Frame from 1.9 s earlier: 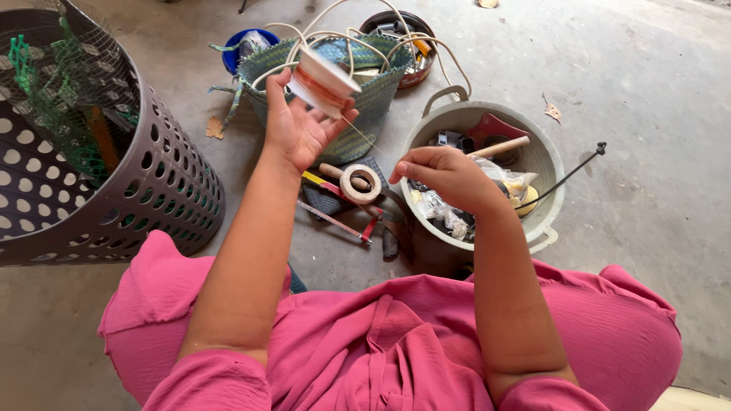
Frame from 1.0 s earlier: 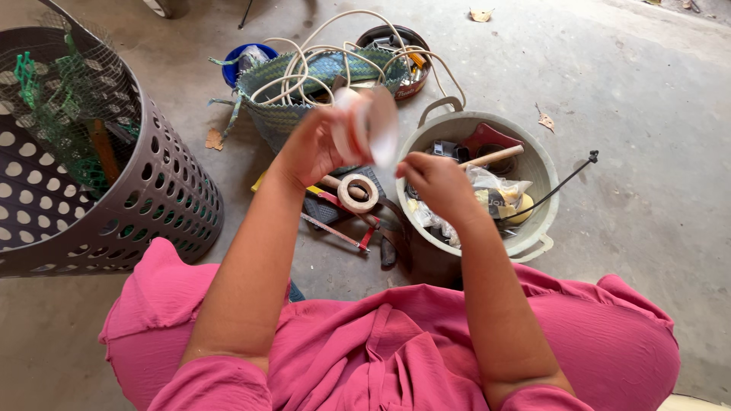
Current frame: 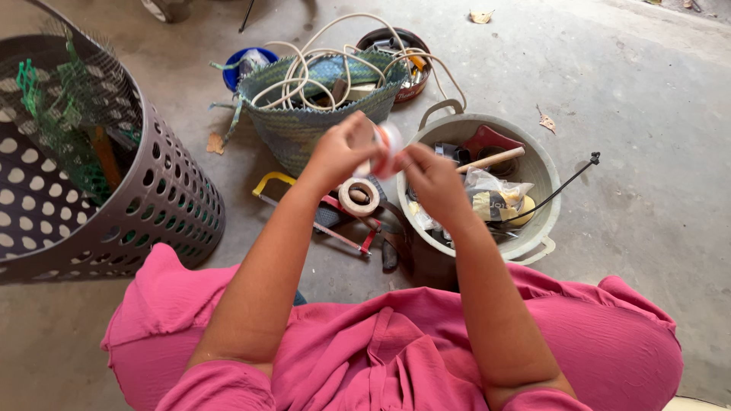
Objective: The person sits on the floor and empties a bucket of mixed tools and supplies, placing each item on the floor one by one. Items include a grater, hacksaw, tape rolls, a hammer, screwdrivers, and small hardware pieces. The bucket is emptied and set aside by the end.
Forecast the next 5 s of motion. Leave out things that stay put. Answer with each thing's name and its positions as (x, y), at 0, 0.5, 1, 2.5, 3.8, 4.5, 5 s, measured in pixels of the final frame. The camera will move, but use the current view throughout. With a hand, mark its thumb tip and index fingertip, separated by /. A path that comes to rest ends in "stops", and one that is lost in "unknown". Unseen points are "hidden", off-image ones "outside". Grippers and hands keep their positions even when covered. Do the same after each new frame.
white spool of orange line: (383, 151) (377, 160) (321, 168) (320, 216) stops
clear bag of white fittings: (424, 217) (424, 217) hidden (418, 219) (358, 195) (289, 166) (322, 191)
small clear bag with brownish parts: hidden hidden hidden hidden (392, 213) (370, 204) (352, 191)
left hand: (383, 145)/(363, 112) (367, 142)/(382, 126) (315, 151)/(307, 154) (361, 198)/(358, 186) (345, 186)/(346, 187) (295, 177)/(296, 179) (331, 214)/(329, 183)
right hand: (401, 156)/(400, 165) (421, 150)/(421, 161) (387, 192)/(391, 191) (430, 231)/(433, 220) (397, 175)/(397, 177) (372, 181)/(374, 181) (371, 166)/(366, 163)

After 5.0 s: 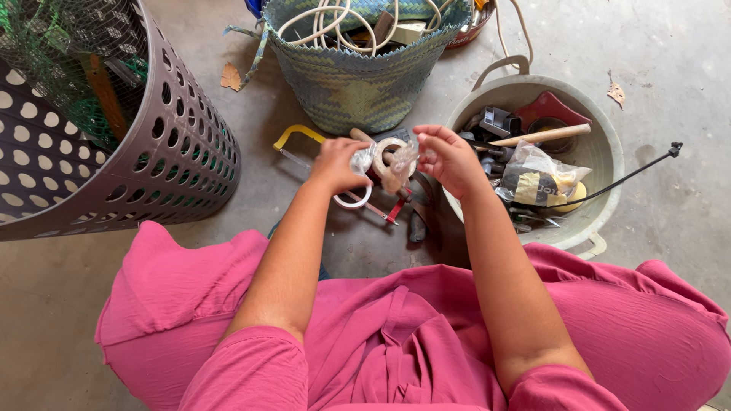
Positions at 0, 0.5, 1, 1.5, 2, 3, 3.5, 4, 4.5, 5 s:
small clear bag with brownish parts: (399, 167) (410, 144) (386, 199) (394, 215) stops
plastic bag with yellow and black label: (540, 180) (540, 180) (540, 180) (540, 180) (540, 180) (544, 182) (476, 187) (429, 174) (316, 141) (338, 144)
left hand: (365, 183)/(367, 146) (396, 162)/(398, 165) (365, 156)/(359, 158) (386, 185)/(392, 180) (409, 183)/(415, 172) (421, 175)/(423, 162) (418, 143)/(425, 156) (412, 154)/(408, 146) (290, 139)/(289, 156) (334, 157)/(344, 168)
right hand: (424, 137)/(418, 132) (462, 129)/(453, 125) (483, 141)/(479, 135) (492, 150)/(488, 145) (483, 209)/(492, 200) (532, 178)/(543, 190) (500, 129)/(495, 137) (463, 137)/(462, 133) (411, 159)/(409, 149) (404, 162)/(400, 156)

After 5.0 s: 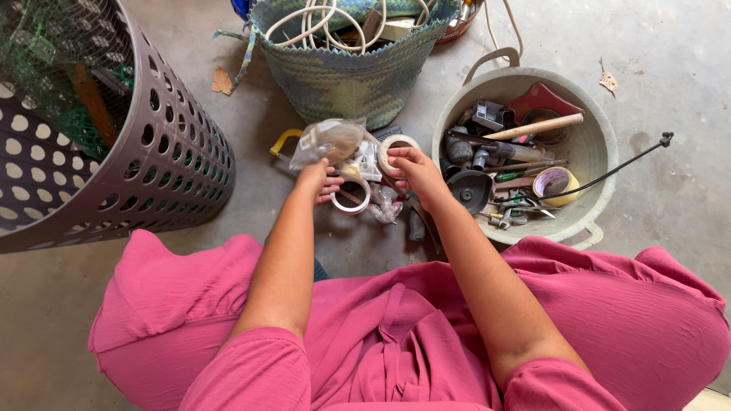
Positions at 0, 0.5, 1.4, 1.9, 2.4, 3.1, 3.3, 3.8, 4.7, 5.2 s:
plastic bag with yellow and black label: (328, 144) (315, 154) stops
black round plastic disc: (468, 192) (468, 192) (463, 198) (464, 199) (449, 131) (383, 190) (389, 188) (399, 203) stops
small black plastic cup-shaped part: (448, 174) (448, 174) (448, 174) (448, 174) (448, 174) (447, 181) (448, 184) (427, 146) (407, 216) (407, 216)
left hand: (324, 157)/(336, 168) (358, 145)/(364, 159) (433, 187)/(442, 156) (436, 172)/(442, 163) (432, 143)/(418, 128) (371, 183)/(368, 170) (375, 186)/(372, 162) (372, 195)/(368, 179) (404, 189)/(402, 174) (431, 179)/(433, 141)
right hand: (394, 160)/(390, 154) (412, 162)/(410, 156) (464, 219)/(477, 205) (480, 200)/(486, 197) (466, 146)/(463, 143) (446, 202)/(445, 190) (448, 194)/(451, 182) (435, 151)/(440, 155) (434, 185)/(434, 181) (471, 191)/(475, 185)

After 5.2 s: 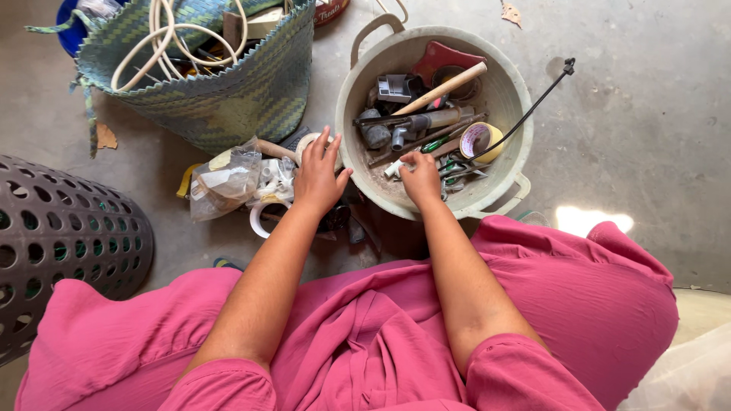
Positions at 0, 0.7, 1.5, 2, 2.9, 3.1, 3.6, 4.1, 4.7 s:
bunch of long tools with a wooden-handled mallet: (420, 116) (420, 116) (423, 121) (419, 124) (418, 109) (384, 100) (271, 154) (263, 181) (258, 164)
left hand: (349, 173)/(337, 135) (355, 167)/(340, 122) (357, 170)/(342, 126) (357, 168)/(340, 123) (322, 156)/(303, 132) (319, 147)/(296, 115) (224, 165)/(243, 162) (221, 181)/(236, 191) (254, 198)/(214, 201)
right hand: (401, 168)/(403, 161) (438, 133)/(440, 144) (411, 118)/(440, 144) (413, 122)/(439, 144) (416, 106)/(426, 103) (391, 93)/(393, 91) (287, 134)/(285, 141) (288, 165)/(289, 165) (292, 170)/(288, 161)

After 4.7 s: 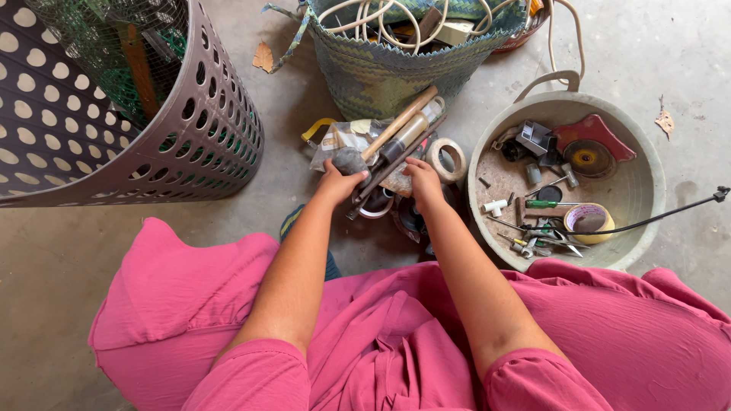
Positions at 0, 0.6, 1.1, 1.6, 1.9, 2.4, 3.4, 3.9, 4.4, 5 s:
bunch of long tools with a wooden-handled mallet: (384, 148) (384, 149) (399, 140) stops
long black flexible rod with knob end: (649, 220) (649, 220) (649, 220) (641, 226) (638, 228) (632, 231) (609, 215) (612, 214) (508, 191) (391, 94)
yellow tape roll: (588, 224) (588, 224) (588, 224) (588, 224) (587, 230) (578, 224) (588, 172) (484, 186) stops
metal scissors with dark handles: (562, 241) (562, 241) (562, 241) hidden hidden hidden (547, 203) (545, 206) (494, 179) (407, 184)
left hand: (365, 175)/(325, 159) (364, 167)/(332, 143) (402, 168)/(393, 132) (466, 198)/(466, 162) (467, 213)/(471, 182) (471, 215)/(471, 189) (473, 172)/(460, 154) (453, 164)/(452, 169) (432, 149)/(434, 151) (400, 136)/(402, 116)
right hand: (406, 167)/(404, 157) (422, 167)/(419, 162) (476, 172)/(477, 165) (548, 232)/(555, 227) (546, 228)/(565, 233) (552, 220)/(564, 231) (571, 205)/(583, 193) (584, 196)/(593, 194) (527, 161)/(528, 154) (430, 185)/(420, 179)

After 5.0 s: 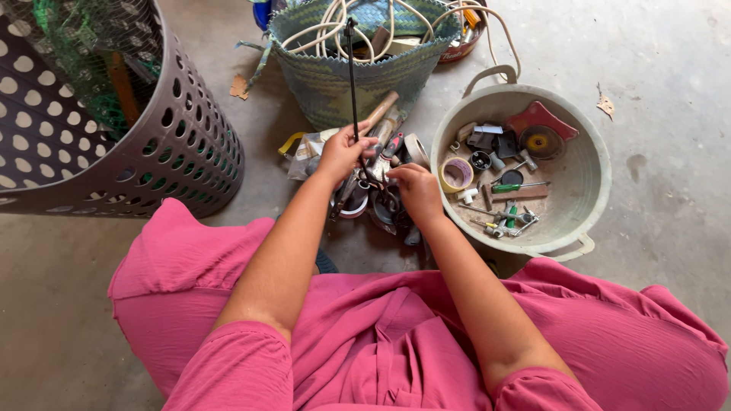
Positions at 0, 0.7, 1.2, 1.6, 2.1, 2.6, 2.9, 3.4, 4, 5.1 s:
long black flexible rod with knob end: (354, 103) (344, 136) (347, 163) stops
metal scissors with dark handles: (378, 180) (392, 174) (396, 180) hidden hidden hidden hidden hidden hidden hidden
bunch of small screwdrivers and metal tools: (506, 219) (506, 219) (506, 219) (506, 219) (494, 228) (500, 223) (496, 224) (493, 226) (489, 222) (484, 182)
left hand: (367, 140)/(367, 122) (348, 136)/(345, 114) (365, 153)/(362, 133) (415, 183)/(423, 153) (420, 201)/(426, 163) (416, 202)/(428, 161) (418, 203)/(428, 163) (418, 203)/(429, 161) (418, 204)/(431, 162) (434, 206)/(441, 165)
right hand: (398, 178)/(388, 173) (414, 197)/(410, 188) (416, 196)/(413, 190) (446, 180)/(444, 175) (504, 224)/(521, 221) (475, 227)/(507, 223) (475, 230)/(506, 225) (475, 230)/(507, 221) (483, 219)/(502, 219) (490, 175)/(494, 175)

